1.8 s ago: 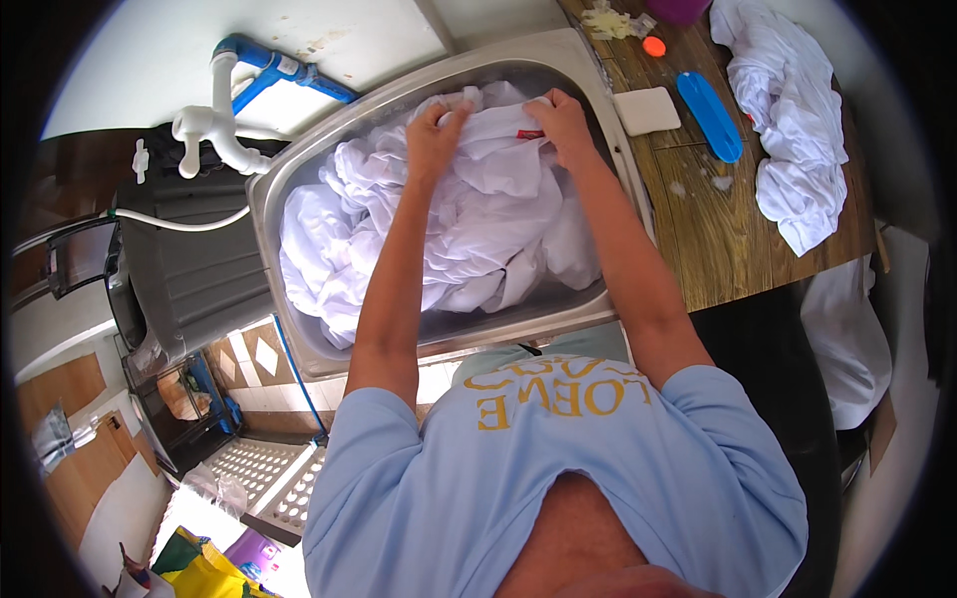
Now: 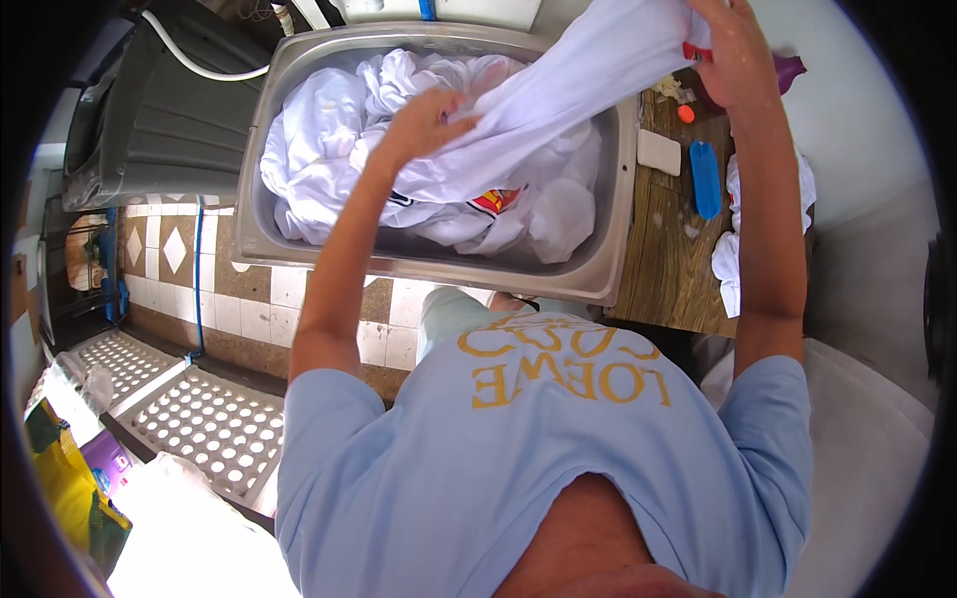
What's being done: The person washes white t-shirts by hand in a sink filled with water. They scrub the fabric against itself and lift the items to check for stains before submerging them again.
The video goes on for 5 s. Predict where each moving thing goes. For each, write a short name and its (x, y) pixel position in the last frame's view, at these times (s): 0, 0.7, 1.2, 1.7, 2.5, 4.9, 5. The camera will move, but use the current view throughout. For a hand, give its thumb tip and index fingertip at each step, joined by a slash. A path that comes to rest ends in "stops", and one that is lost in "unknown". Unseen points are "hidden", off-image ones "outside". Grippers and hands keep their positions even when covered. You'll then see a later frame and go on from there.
white t-shirt with red and yellow logo: (561, 93) (490, 145) (442, 107) (479, 103) (444, 64) (571, 68) (556, 75)
left hand: (476, 124)/(463, 103) (438, 113)/(449, 90) (522, 131)/(531, 121) (414, 96)/(410, 87) outside unknown
right hand: outside (557, 117)/(551, 106) (525, 81)/(515, 75) (529, 52)/(530, 36) (529, 111)/(538, 89) (872, 189)/(858, 174) (819, 159)/(803, 145)

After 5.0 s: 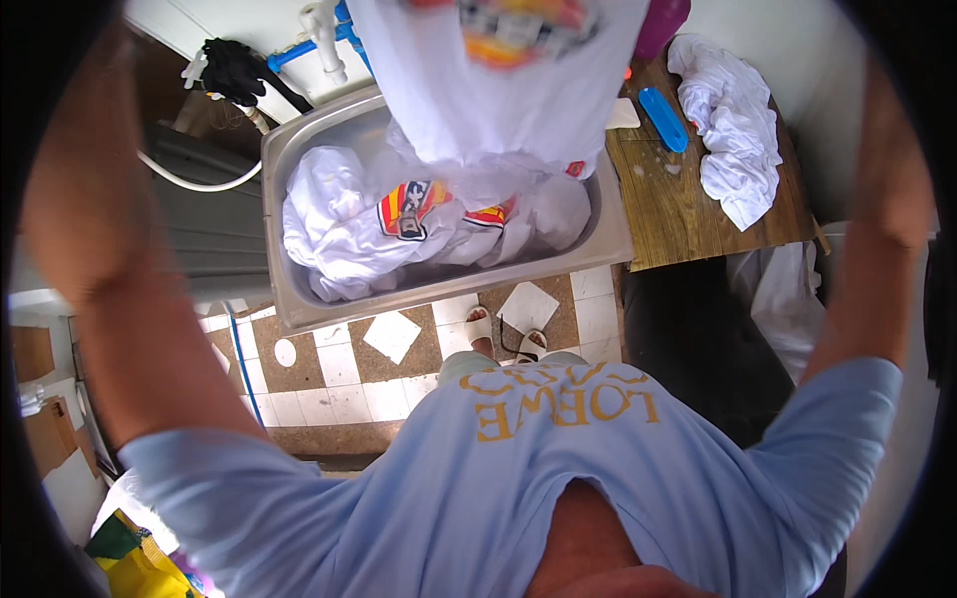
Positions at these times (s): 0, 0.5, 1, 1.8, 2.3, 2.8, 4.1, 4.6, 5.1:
white t-shirt with red and yellow logo: (505, 78) (494, 127) (488, 127) (491, 136) (487, 131) (485, 142) (513, 110) (493, 74) (495, 125)
right hand: (728, 42)/(715, 41) (509, 136)/(517, 125) (518, 129)/(522, 129) (529, 110)/(512, 111) (509, 138)/(511, 128) (514, 151)/(517, 146) (500, 88)/(502, 42) (534, 2)/(498, 11) (555, 67)/(516, 73)

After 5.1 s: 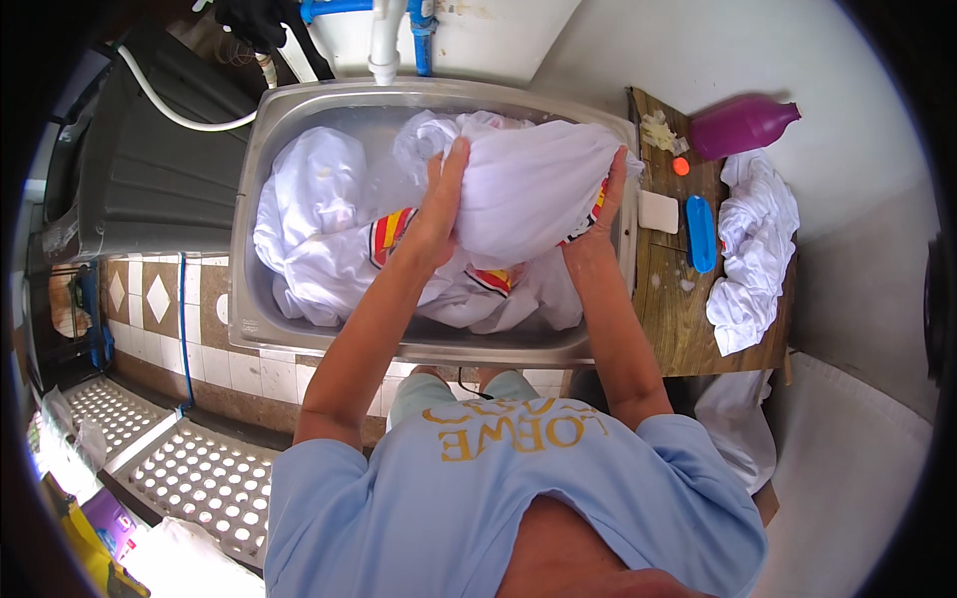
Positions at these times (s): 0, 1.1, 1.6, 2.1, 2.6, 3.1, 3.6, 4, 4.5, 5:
white t-shirt with red and yellow logo: (531, 187) (522, 174) (525, 174) (507, 231) hidden hidden hidden hidden hidden hidden
white t-shirt with red, yellow and navy logo: (381, 254) (381, 254) (381, 254) (381, 254) (381, 254) (381, 254) (381, 254) (381, 254) (381, 254) (369, 274)
left hand: (461, 140)/(492, 157) (586, 255)/(604, 248) (585, 235)/(587, 233) (506, 270)/(526, 250) unknown
right hand: (625, 150)/(576, 132) (501, 164)/(477, 150) (466, 174)/(471, 164) (428, 192)/(438, 203) (492, 147)/(459, 164) (531, 167)/(542, 152) (529, 164)/(533, 157) (483, 186)/(485, 162) (478, 238)/(480, 224) (349, 228)/(340, 220)

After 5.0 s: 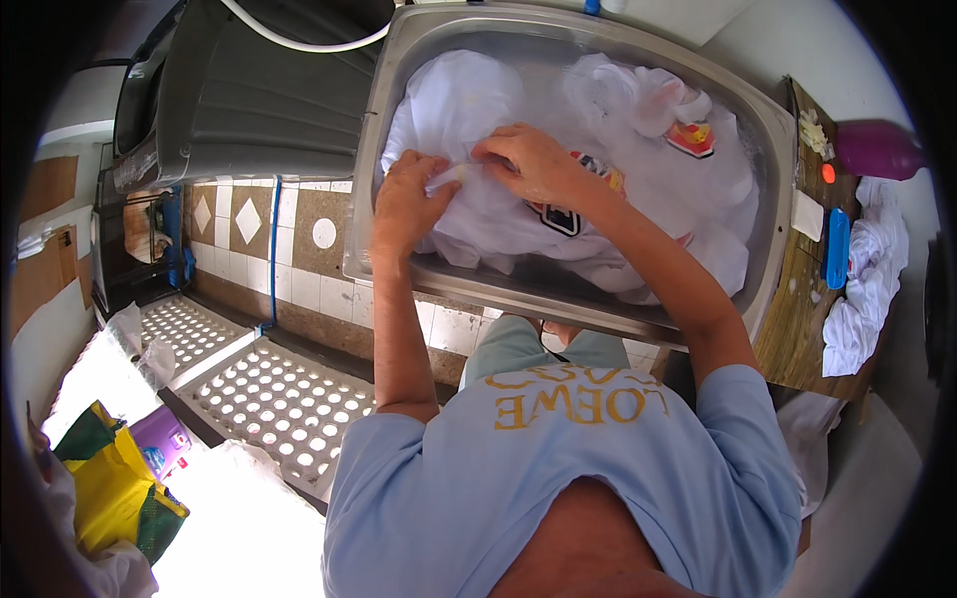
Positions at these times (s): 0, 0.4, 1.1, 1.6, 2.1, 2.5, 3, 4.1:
white t-shirt with red, yellow and navy logo: (508, 217) (503, 212) (610, 194) (574, 199) (580, 179) (589, 172) (595, 193) (613, 191)
small yellowish tape tag: (459, 173) (473, 172) (651, 146) hidden hidden hidden hidden hidden
left hand: (450, 178)/(444, 166) (456, 188)/(454, 177) (618, 141)/(605, 142) (656, 131)/(643, 133) (666, 147)/(662, 143) (684, 129)/(678, 132) (679, 120)/(678, 128) (680, 164)/(696, 146)
right hand: (497, 165)/(487, 155) (509, 173)/(505, 165) (679, 151)/(685, 157) (652, 123)/(624, 120) (667, 122)/(644, 125) (683, 123)/(658, 112) (683, 117)/(673, 126) (716, 108)/(683, 111)

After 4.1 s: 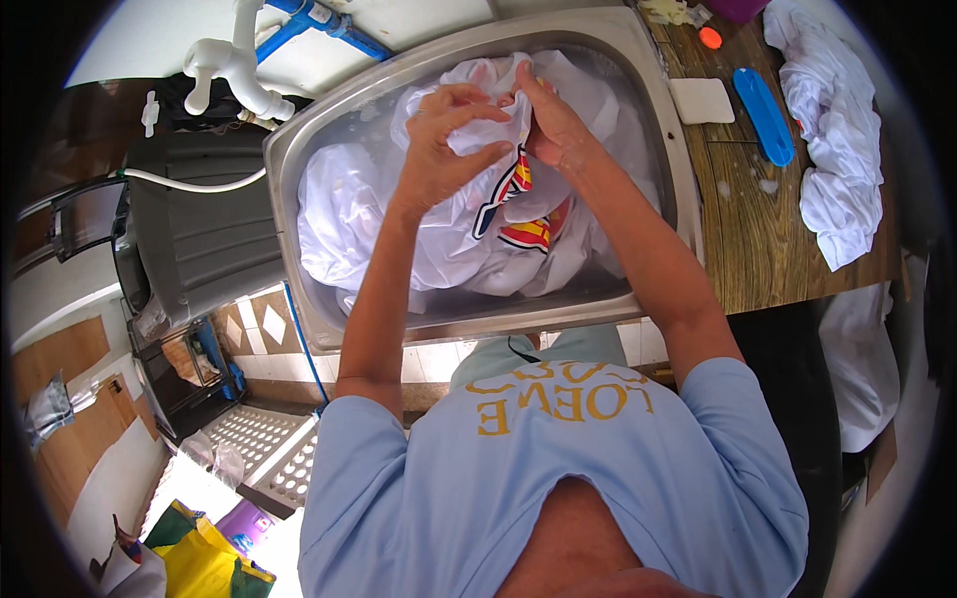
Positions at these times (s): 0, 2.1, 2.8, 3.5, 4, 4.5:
white t-shirt with red, yellow and navy logo: (471, 202) (479, 192) (465, 174) (473, 204) (455, 194) (472, 220)
left hand: (503, 145)/(504, 118) outside (457, 104)/(448, 119) (521, 105)/(522, 109) (516, 94)/(511, 102) (515, 110)/(499, 119)
right hand: (528, 61)/(506, 85) (504, 77)/(484, 103) (524, 73)/(515, 97) (504, 99)/(489, 107) (508, 107)/(492, 101) (526, 91)/(506, 110)

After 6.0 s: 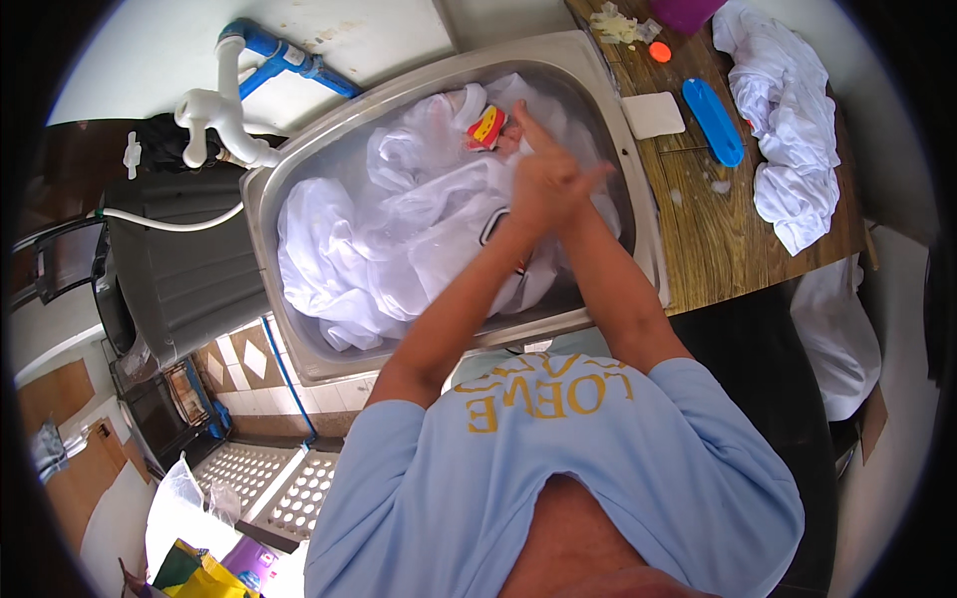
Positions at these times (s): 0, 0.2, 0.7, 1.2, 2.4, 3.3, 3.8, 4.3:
left hand: (554, 154)/(538, 166) (485, 104)/(479, 127) (508, 109)/(498, 127) (458, 83)/(457, 116) (429, 186)/(424, 177) (405, 185)/(402, 177) (383, 179)/(387, 165) (377, 179)/(372, 171)
right hand: (503, 121)/(490, 131) (480, 110)/(461, 122) (508, 115)/(474, 115) (485, 105)/(470, 121) (497, 78)/(490, 133) (480, 85)/(468, 131) (467, 103)/(476, 127) (470, 131)/(479, 123)

